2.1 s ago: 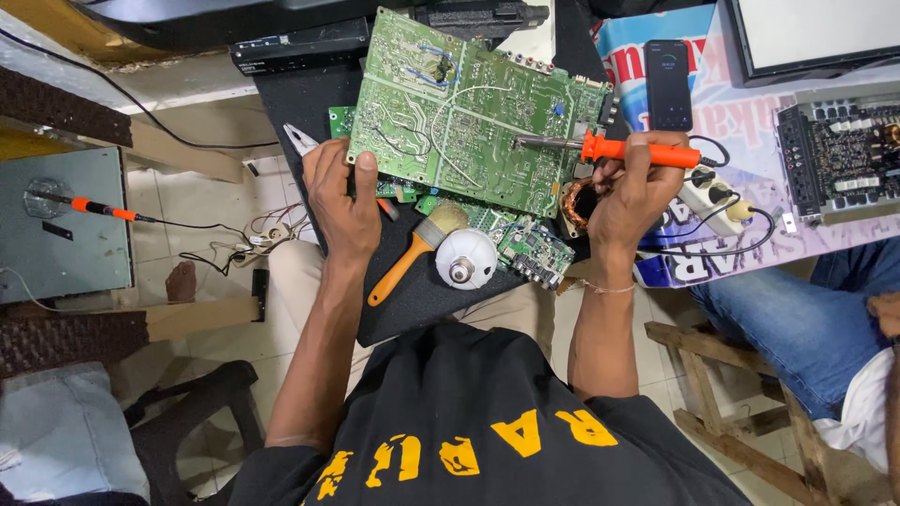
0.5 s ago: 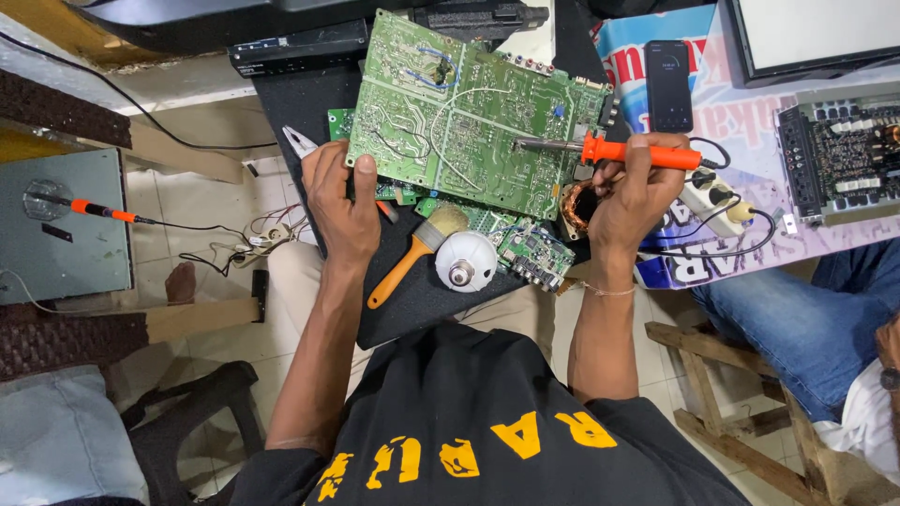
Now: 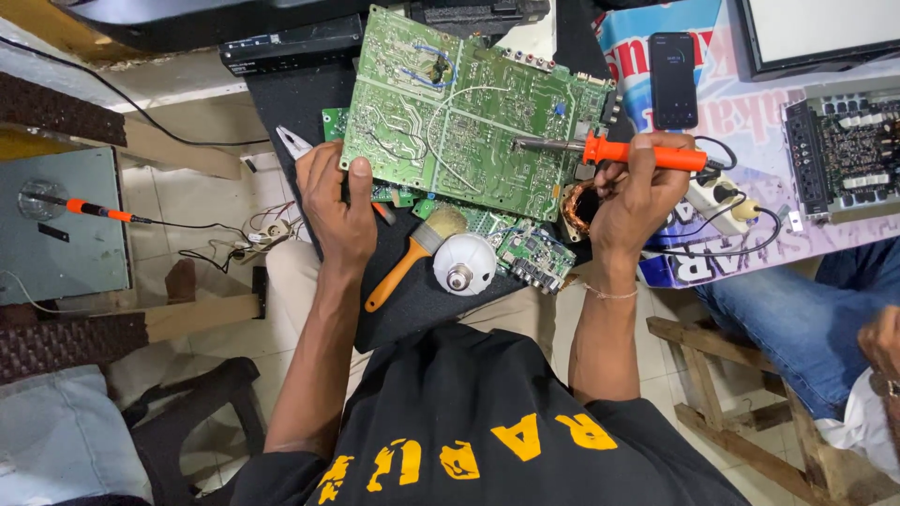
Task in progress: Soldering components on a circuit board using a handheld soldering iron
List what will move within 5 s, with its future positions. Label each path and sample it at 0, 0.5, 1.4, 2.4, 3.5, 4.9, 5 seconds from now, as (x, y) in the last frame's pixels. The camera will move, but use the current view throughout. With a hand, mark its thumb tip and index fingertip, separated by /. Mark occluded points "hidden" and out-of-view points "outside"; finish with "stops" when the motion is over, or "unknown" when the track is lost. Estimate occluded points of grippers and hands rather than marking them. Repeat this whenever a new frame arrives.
left hand: (357, 160)/(363, 177) (362, 160)/(364, 158) (360, 161)/(364, 173) stops

